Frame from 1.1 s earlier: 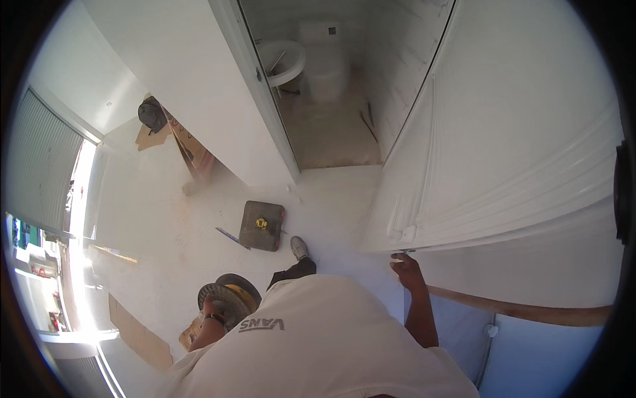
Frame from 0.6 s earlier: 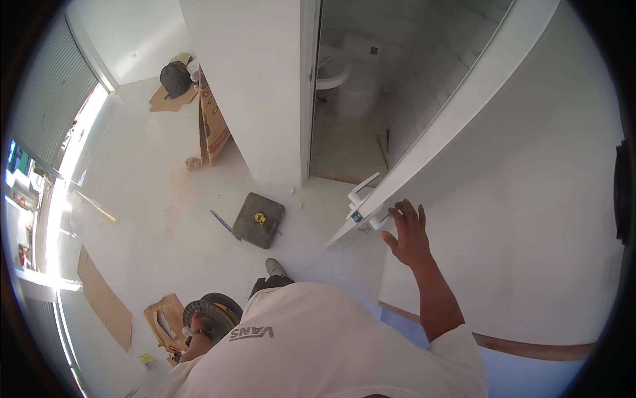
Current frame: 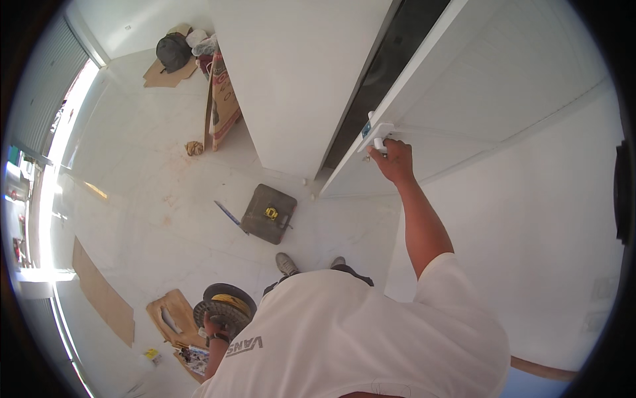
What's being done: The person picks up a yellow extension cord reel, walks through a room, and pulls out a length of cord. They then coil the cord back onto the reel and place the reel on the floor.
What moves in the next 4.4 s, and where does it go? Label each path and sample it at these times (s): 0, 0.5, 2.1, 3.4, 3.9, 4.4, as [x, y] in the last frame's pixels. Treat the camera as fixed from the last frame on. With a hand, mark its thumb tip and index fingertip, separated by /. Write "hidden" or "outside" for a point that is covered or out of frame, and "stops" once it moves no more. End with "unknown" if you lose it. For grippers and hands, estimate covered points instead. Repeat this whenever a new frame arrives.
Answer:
yellow extension cord reel: [226, 309] [231, 320] [242, 261] [255, 255] [259, 315] [273, 376]
white door with lever handle: [457, 111] [445, 96] [446, 145] stops
dark gray plastic tool case: [268, 214] [268, 214] [268, 214] [276, 217] [272, 214] [281, 215]
yellow and black tape measure: [271, 213] [271, 213] [271, 213] [261, 279] [262, 337] [276, 382]
left hand: [203, 310]/[214, 305] [209, 328]/[218, 321] [239, 275]/[242, 276] [253, 266]/[255, 266] [254, 330]/[258, 327] [258, 380]/[268, 379]
right hand: [368, 150]/[379, 151] [360, 101]/[364, 110] [283, 229]/[287, 217] [294, 230]/[294, 230] [276, 222]/[280, 218] [285, 225]/[292, 219]

